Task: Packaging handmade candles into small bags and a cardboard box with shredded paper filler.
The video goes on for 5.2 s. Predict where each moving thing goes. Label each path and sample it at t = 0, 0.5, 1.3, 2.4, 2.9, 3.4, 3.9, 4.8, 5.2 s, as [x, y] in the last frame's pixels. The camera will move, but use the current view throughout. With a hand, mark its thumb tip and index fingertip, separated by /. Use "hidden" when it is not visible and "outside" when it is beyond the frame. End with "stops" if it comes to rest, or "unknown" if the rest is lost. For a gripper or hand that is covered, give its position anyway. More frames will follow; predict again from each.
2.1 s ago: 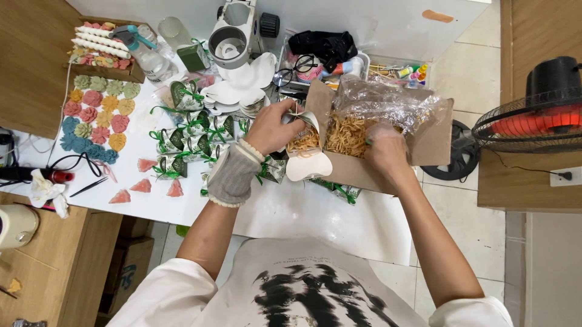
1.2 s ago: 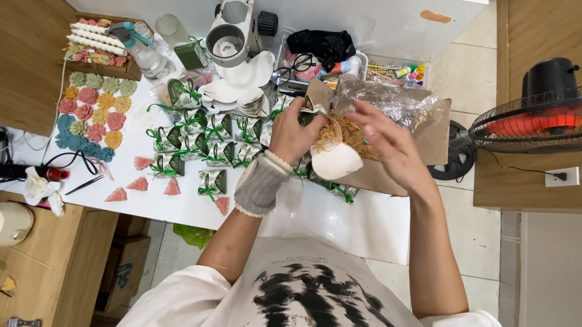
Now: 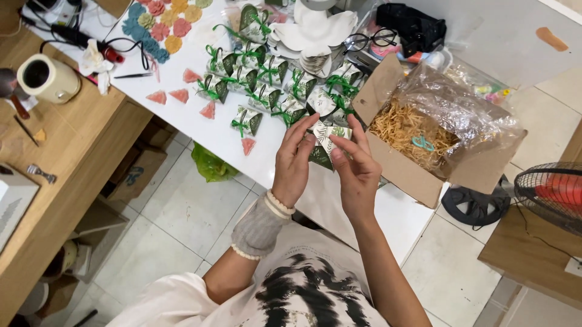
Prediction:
green and white patterned gift box: [329, 139] [307, 155] [287, 153] [252, 112] stops
left hand: [310, 137]/[317, 116] [299, 158]/[307, 136] [248, 95]/[253, 87] [268, 26]/[269, 18] [232, 23]/[238, 19] [158, 121]/[162, 117] [55, 230]/[55, 220] outside outside
right hand: [335, 152]/[332, 139] [314, 168]/[314, 156] [295, 163]/[301, 167] [271, 120]/[272, 118] [265, 100]/[266, 100] [219, 108]/[222, 109] [125, 169]/[130, 167] outside outside

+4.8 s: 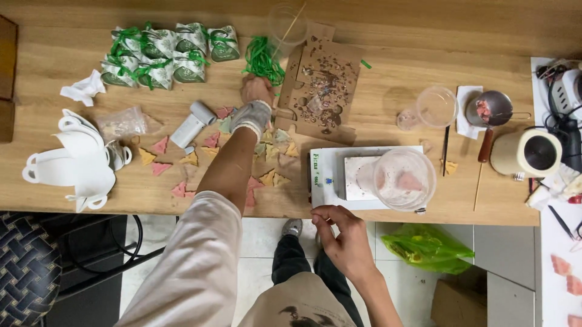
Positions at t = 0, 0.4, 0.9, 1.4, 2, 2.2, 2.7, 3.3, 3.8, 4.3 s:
green ribbon: hidden [283, 114] outside outside outside outside outside outside outside outside
left hand: [267, 89]/[266, 86] [284, 120]/[285, 117] outside outside outside outside outside outside outside outside
right hand: [316, 218]/[313, 213] [331, 196]/[339, 161] outside outside outside outside outside outside outside outside

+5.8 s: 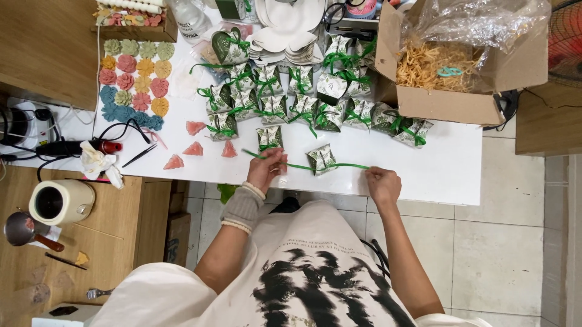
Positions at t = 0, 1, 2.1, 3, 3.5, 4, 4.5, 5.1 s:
green and white patterned gift box: [321, 160] [320, 155] [331, 157] [331, 154] [326, 153] [331, 152] stops
green ribbon: [321, 167] [321, 167] [331, 163] [323, 177] [326, 172] [329, 163] [328, 164] [332, 162]
left hand: [280, 154]/[280, 151] [318, 186]/[315, 182] [331, 166]/[331, 163] [326, 164]/[325, 163] [325, 166]/[323, 163] [326, 163]/[322, 162] [319, 164]/[315, 162] [317, 157]/[313, 157]
right hand: [371, 175]/[369, 171] [329, 162]/[330, 162] [340, 161]/[339, 153] [332, 173]/[330, 160] [333, 164]/[331, 160] [332, 161]/[329, 166] [339, 159]/[340, 164] [353, 154]/[354, 160]

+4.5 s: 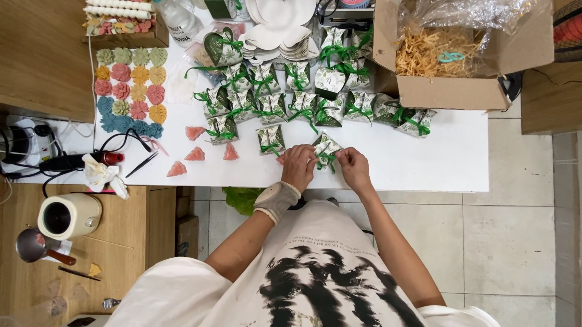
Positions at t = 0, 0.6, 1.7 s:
green ribbon: [326, 160] [330, 157] [333, 183]
left hand: [316, 160]/[312, 159] [314, 154]/[310, 154] [298, 112]/[300, 75]
right hand: [337, 154]/[338, 159] [350, 148]/[352, 154] [310, 136]/[308, 92]

